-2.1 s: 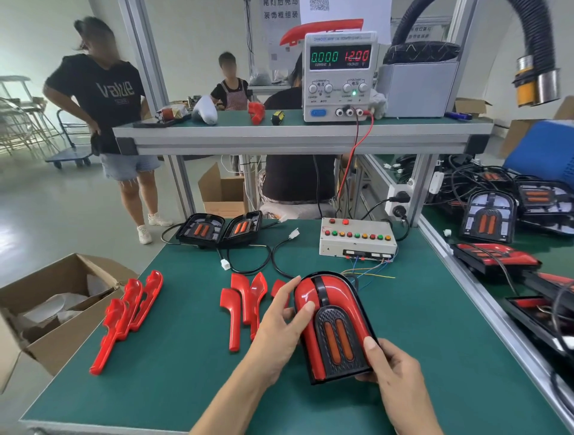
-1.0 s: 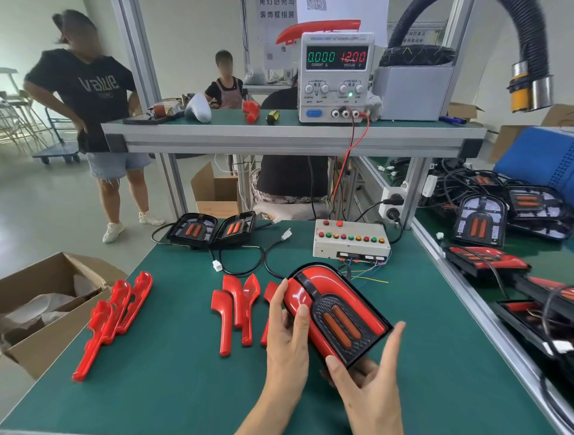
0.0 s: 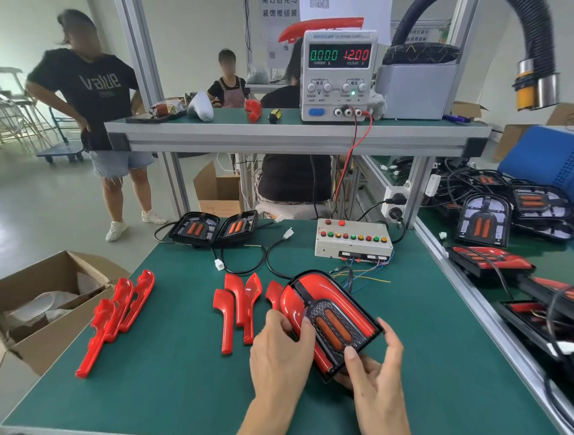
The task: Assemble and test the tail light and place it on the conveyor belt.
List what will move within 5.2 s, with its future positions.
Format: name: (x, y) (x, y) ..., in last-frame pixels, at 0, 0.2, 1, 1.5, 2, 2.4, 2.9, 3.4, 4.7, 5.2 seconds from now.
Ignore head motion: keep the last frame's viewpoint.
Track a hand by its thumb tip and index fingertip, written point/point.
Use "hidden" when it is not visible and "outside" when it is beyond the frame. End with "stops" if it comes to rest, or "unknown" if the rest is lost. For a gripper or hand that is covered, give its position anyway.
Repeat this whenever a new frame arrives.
tail light with red lenses and cable: (329, 323) (330, 323) (333, 323) (333, 323) (337, 320) (335, 316) (332, 318) (330, 319) (327, 312) (333, 311)
left hand: (306, 316)/(291, 333) (300, 314)/(289, 345) (304, 314)/(294, 345) (309, 313)/(299, 343) (314, 313)/(303, 316) (320, 316)/(320, 312) (291, 291)/(310, 295) (287, 293)/(309, 297) (293, 286)/(316, 292) (297, 286)/(312, 289)
right hand: (346, 350)/(374, 318) (346, 350)/(376, 319) (343, 352)/(378, 321) (348, 355)/(381, 320) (355, 349)/(382, 319) (332, 354)/(390, 313) (330, 368)/(388, 315) (326, 370)/(389, 315) (326, 351)/(327, 358) (333, 352)/(332, 371)

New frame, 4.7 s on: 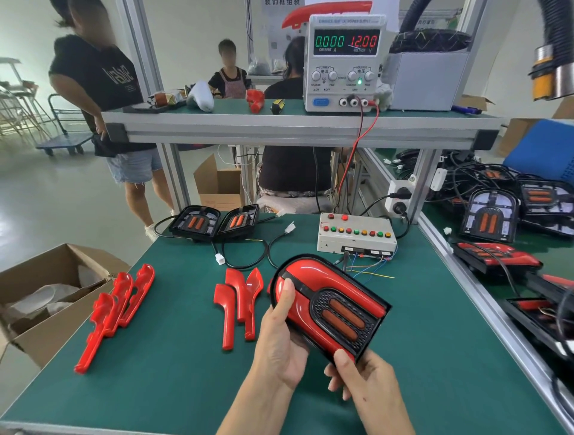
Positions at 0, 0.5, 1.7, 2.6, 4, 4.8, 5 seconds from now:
tail light with red lenses and cable: (330, 309) (335, 308) (355, 304) (442, 339) (432, 354) stops
white test connector with coloured wires: hidden hidden hidden (351, 306) (340, 306) (340, 303) (339, 298)
left hand: (296, 282)/(319, 288) (300, 282)/(315, 285) (348, 318)/(343, 299) (399, 296)/(391, 332) (335, 294)/(338, 288) (330, 302)/(332, 297) (333, 302)/(340, 294)
right hand: (329, 349)/(330, 355) (336, 349)/(335, 369) (354, 342)/(346, 363) (440, 349)/(464, 339) (336, 215)/(322, 210) (348, 283)/(361, 307) (354, 283)/(373, 301)

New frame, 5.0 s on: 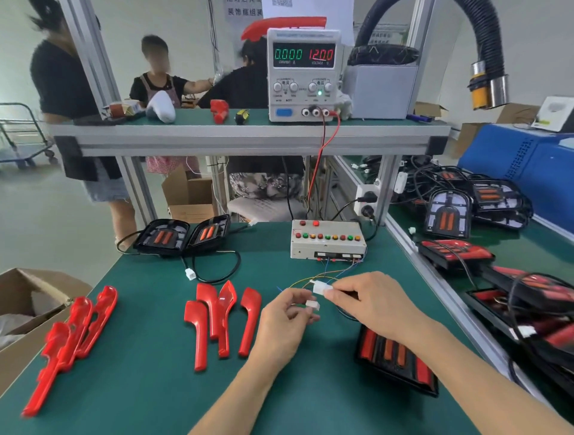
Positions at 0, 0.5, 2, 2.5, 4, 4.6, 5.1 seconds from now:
tail light with red lenses and cable: (396, 355) (396, 355) (396, 355) (396, 355) (396, 340) (397, 278) (385, 279)
white test connector with coloured wires: (312, 306) (312, 292) (323, 297) (324, 300) (306, 317) (303, 301) (303, 301)
left hand: (307, 310)/(313, 301) (309, 287)/(308, 276) (320, 300)/(317, 295) (318, 300)/(315, 297) (292, 317)/(308, 316) (300, 254)/(307, 237) (300, 257)/(303, 235)
right hand: (325, 289)/(345, 306) (333, 292)/(348, 297) (340, 301)/(356, 302) (338, 301)/(357, 303) (409, 363)/(409, 371) (417, 300)/(414, 296) (405, 303)/(403, 294)

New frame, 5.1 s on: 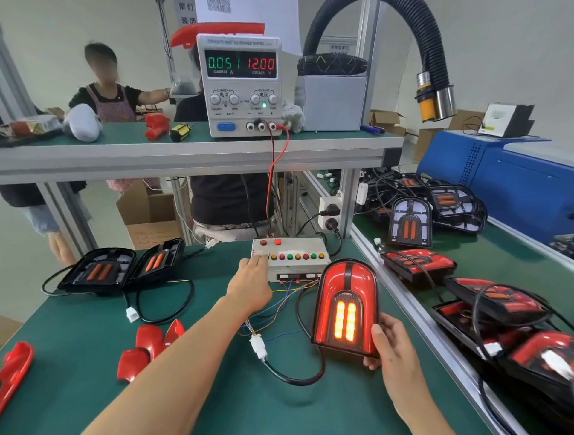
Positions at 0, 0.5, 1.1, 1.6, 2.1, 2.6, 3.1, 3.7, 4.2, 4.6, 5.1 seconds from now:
tail light with red lenses and cable: (347, 308) (348, 306) (349, 305) (349, 305) (352, 303) (352, 303) (352, 303) (352, 321) (348, 341) stops
white test connector with coloured wires: (256, 341) (256, 341) (256, 341) (256, 341) (256, 341) hidden hidden (253, 345) (255, 345) (262, 351) (269, 367)
left hand: (259, 283)/(262, 257) (259, 280)/(266, 252) (266, 277)/(276, 253) (265, 281)/(273, 252) (296, 279)/(306, 249) (295, 277)/(312, 251) (293, 280)/(311, 251) (240, 325)/(272, 312) (249, 336)/(265, 328) (260, 338)/(260, 340) (272, 358)/(263, 356)
right hand: (371, 329)/(369, 318) (372, 327)/(370, 318) (374, 328)/(369, 318) (375, 327)/(370, 318) (375, 326)/(371, 316) (375, 327)/(370, 316) (376, 327)/(371, 316) (378, 327)/(374, 321) (373, 331)/(375, 319) (265, 370)/(281, 371) (276, 363)/(294, 375)

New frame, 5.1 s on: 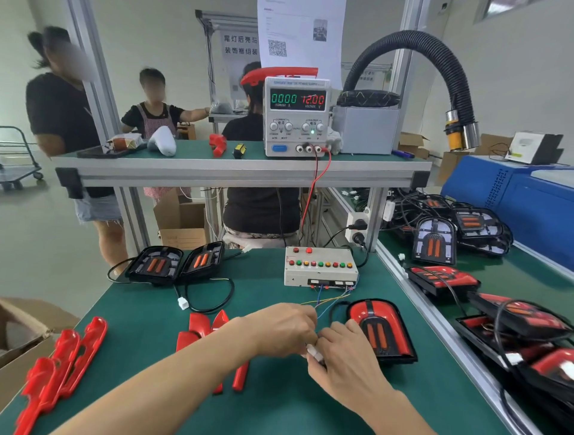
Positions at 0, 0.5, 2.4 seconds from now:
tail light with red lenses and cable: (382, 331) (382, 331) outside
white test connector with coloured wires: (311, 349) (295, 354) (312, 357)
left hand: (309, 347)/(301, 345) (285, 351)/(301, 345) (511, 365)/(571, 387)
right hand: (313, 351)/(328, 363) (306, 409)/(322, 377) outside

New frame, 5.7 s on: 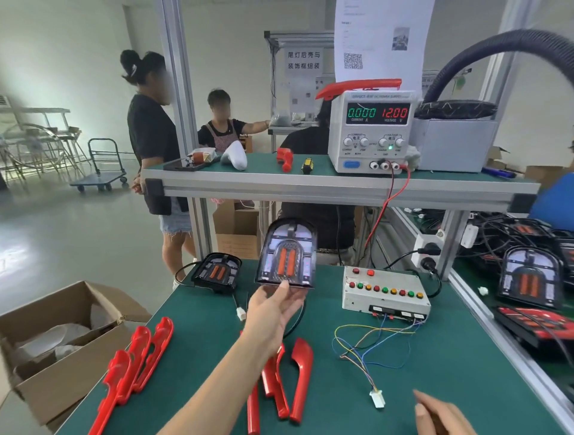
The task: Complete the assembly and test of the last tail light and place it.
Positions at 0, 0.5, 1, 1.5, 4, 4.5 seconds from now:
black tail light housing with cable: hidden (326, 353) (270, 370) (268, 375) (293, 375) (300, 387)
curved red lens cover: (302, 377) (302, 377) (302, 377) (312, 354) (311, 360) (318, 362)

